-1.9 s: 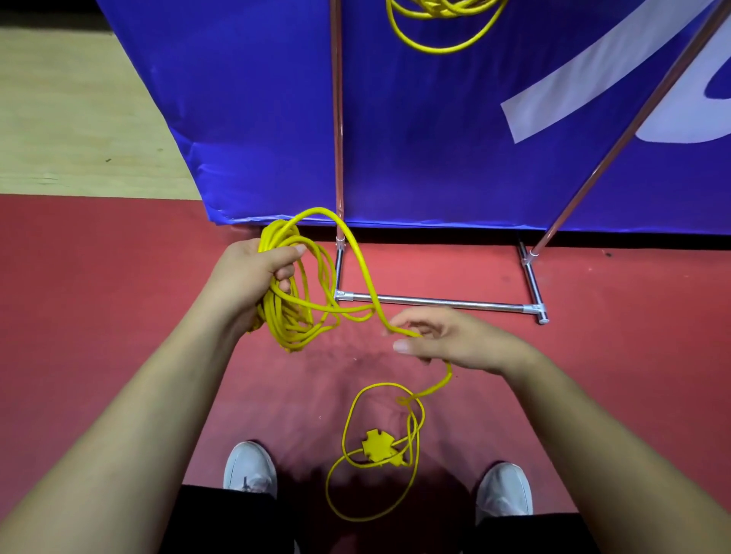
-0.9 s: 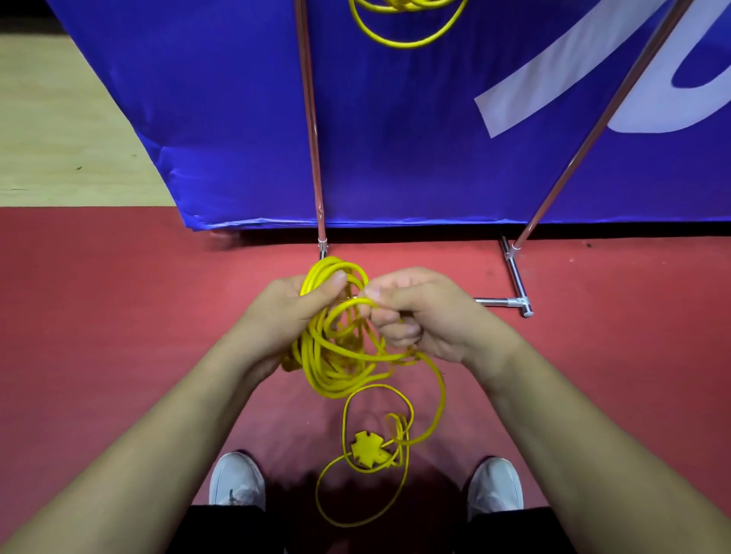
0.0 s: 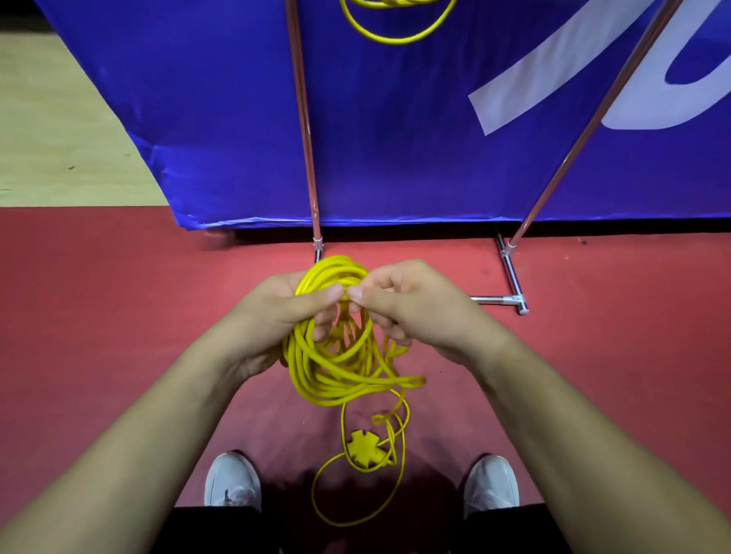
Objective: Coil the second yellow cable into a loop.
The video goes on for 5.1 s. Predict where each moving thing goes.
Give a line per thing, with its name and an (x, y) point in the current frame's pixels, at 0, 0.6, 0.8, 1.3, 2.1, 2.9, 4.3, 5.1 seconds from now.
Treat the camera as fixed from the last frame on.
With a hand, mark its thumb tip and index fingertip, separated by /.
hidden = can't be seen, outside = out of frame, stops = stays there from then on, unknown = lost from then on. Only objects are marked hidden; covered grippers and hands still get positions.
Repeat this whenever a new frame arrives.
yellow extension cable: (337, 337) (333, 336) (334, 326) (332, 338) (332, 316) (335, 339) (360, 348) (365, 352)
left hand: (349, 294)/(337, 308) (352, 313)/(339, 320) (337, 278)/(321, 291) (349, 328)/(333, 326) (333, 290)/(314, 288) (347, 326)/(342, 314) (328, 338)/(336, 307) (358, 355)/(350, 350)
right hand: (352, 292)/(364, 314) (363, 302)/(361, 314) (365, 305)/(373, 321) (358, 292)/(354, 306) (389, 308)/(393, 313) (351, 331)/(360, 258) (407, 322)/(407, 313) (389, 316)/(372, 290)

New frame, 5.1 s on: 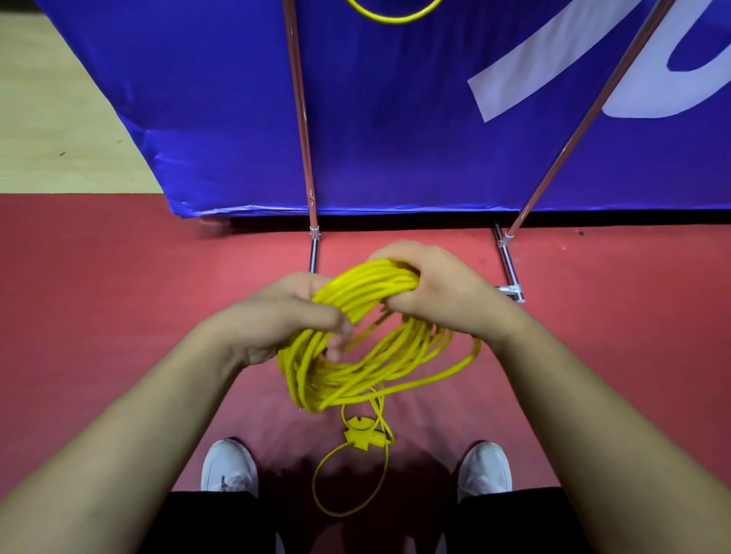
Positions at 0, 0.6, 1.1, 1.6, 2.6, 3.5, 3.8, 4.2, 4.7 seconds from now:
yellow extension cable: (360, 337) (307, 286) (278, 277) (253, 261) (305, 300) (299, 305) (329, 330) (313, 314) (315, 299)
left hand: (352, 339)/(345, 334) (269, 260)/(277, 251) (268, 239)/(267, 245) (244, 216)/(256, 220) (330, 278)/(323, 294) (323, 292)/(315, 299) (346, 300)/(345, 302) (338, 289)/(325, 291) (299, 243)/(293, 246)
right hand: (384, 302)/(367, 275) (393, 276)/(383, 293) (424, 258)/(419, 267) (420, 283)/(418, 300) (413, 273)/(412, 273) (408, 263)/(401, 266) (360, 283)/(352, 289) (402, 266)/(399, 274) (392, 273)/(407, 279)

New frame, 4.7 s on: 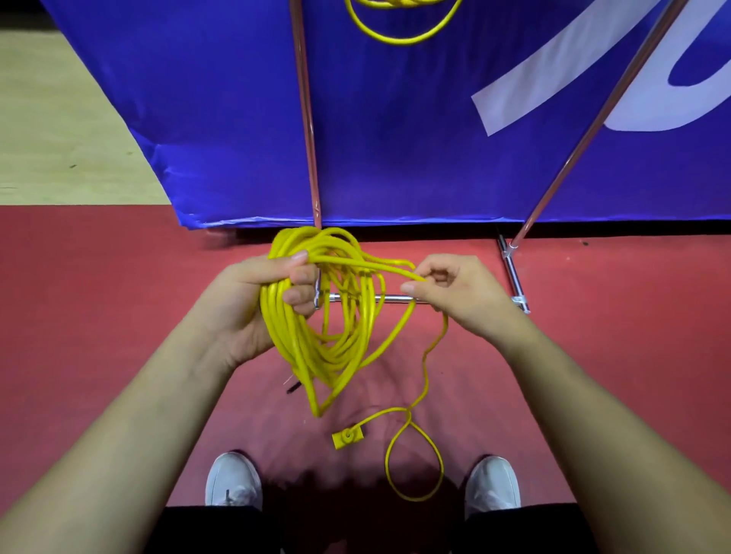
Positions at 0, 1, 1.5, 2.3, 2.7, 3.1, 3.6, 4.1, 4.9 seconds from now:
yellow extension cable: (326, 314) (299, 290) (292, 290) (300, 326) (314, 324) (318, 325) (325, 332) (335, 331) (302, 316)
left hand: (312, 261)/(306, 263) (265, 232)/(279, 232) (320, 282)/(329, 284) (309, 316)/(330, 302) (333, 306)/(346, 297) (317, 318)/(348, 295) (311, 271)/(353, 290) (345, 298)/(368, 297) (301, 304)/(312, 299)
right hand: (401, 287)/(415, 293) (410, 341)/(418, 342) (381, 338)/(400, 350) (414, 265)/(403, 278) (359, 274)/(362, 287) (395, 293)/(397, 304) (359, 285)/(371, 302) (402, 255)/(387, 271) (420, 276)/(410, 274)

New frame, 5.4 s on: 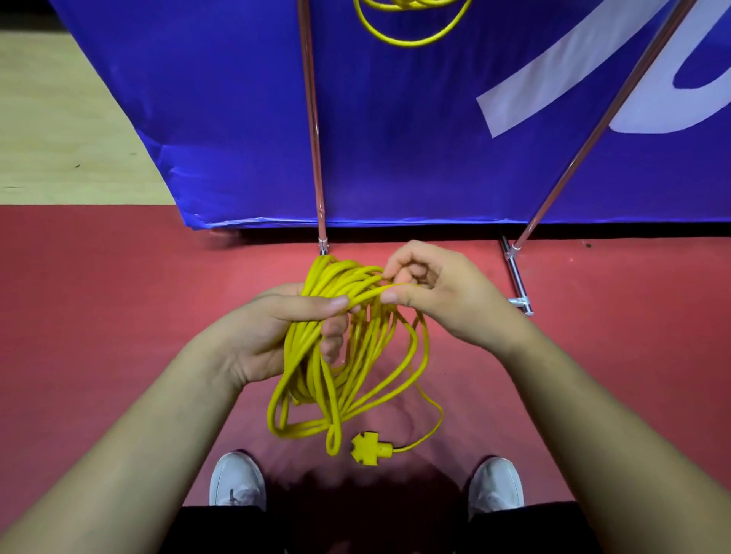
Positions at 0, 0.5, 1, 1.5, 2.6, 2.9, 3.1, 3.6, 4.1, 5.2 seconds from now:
yellow extension cable: (337, 348) (318, 294) (282, 284) (322, 319) (325, 338) (319, 321) (313, 334) (339, 345) (321, 338) (296, 323)
left hand: (354, 314)/(362, 316) (300, 246)/(310, 249) (275, 241)/(290, 235) (348, 320)/(362, 321) (341, 306)/(351, 304) (329, 292)/(331, 285) (331, 311)/(337, 311) (367, 322)/(348, 320) (346, 305)/(325, 301) (332, 317)/(314, 316)
right hand: (379, 298)/(385, 283) (429, 313)/(446, 318) (405, 316)/(410, 319) (368, 310)/(371, 326) (361, 303)/(362, 316) (423, 326)/(429, 333) (427, 290)/(409, 287) (391, 320)/(413, 323) (422, 285)/(419, 280) (453, 291)/(448, 283)

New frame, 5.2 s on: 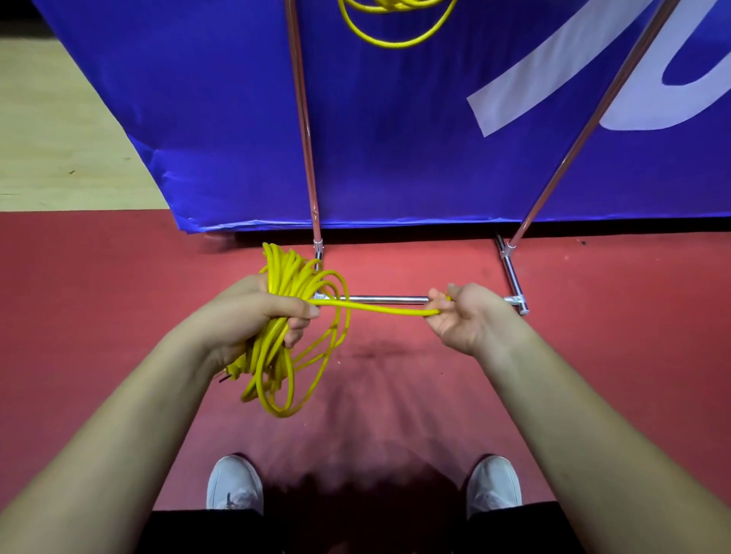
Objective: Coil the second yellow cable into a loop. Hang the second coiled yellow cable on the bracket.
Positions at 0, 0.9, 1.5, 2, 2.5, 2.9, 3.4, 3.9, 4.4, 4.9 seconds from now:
yellow extension cable: (286, 326) (318, 313) (335, 284) (343, 304) (351, 345) (356, 344) (354, 359) (392, 328) (479, 281) (550, 102)
left hand: (321, 318)/(302, 318) (338, 335)/(335, 327) (319, 331)/(320, 311) (320, 338)/(323, 316) (325, 364)/(337, 346) (335, 343)/(325, 329) (335, 336)/(337, 328) (356, 314)/(359, 249) (382, 231)/(415, 118) outside
right hand: (444, 290)/(439, 282) (363, 319)/(377, 341) (354, 299)/(343, 308) (397, 318)/(412, 327) (366, 369)/(343, 263) (365, 325)/(374, 281) (350, 347)/(344, 276) (421, 274)/(415, 263) (603, 247)/(609, 202) (640, 14)/outside

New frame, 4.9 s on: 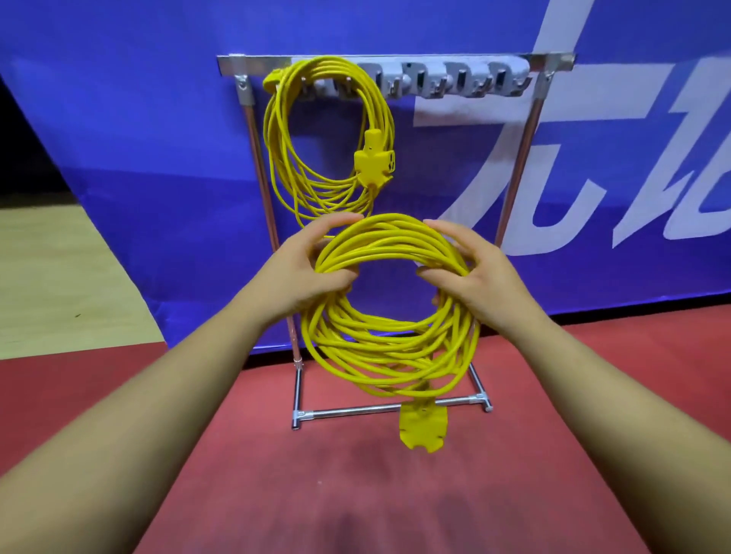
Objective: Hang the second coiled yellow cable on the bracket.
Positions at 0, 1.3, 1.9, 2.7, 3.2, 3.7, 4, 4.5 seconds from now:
yellow extension cable: (388, 314) (524, 66) (512, 91) (512, 86) (518, 73) (516, 84) (512, 87) (513, 92)
left hand: (356, 276)/(364, 220) (493, 55)/(501, 14) (477, 95)/(492, 54) (493, 83)/(494, 53) (516, 47)/(515, 38) (495, 49)/(494, 55) (487, 52)/(485, 62) (498, 65)/(486, 66)
right hand: (421, 273)/(424, 222) (538, 51)/(531, 31) (530, 85)/(525, 58) (535, 77)/(540, 74) (529, 59)/(540, 65) (540, 55)/(531, 60) (537, 62)/(531, 66) (554, 72)/(532, 75)

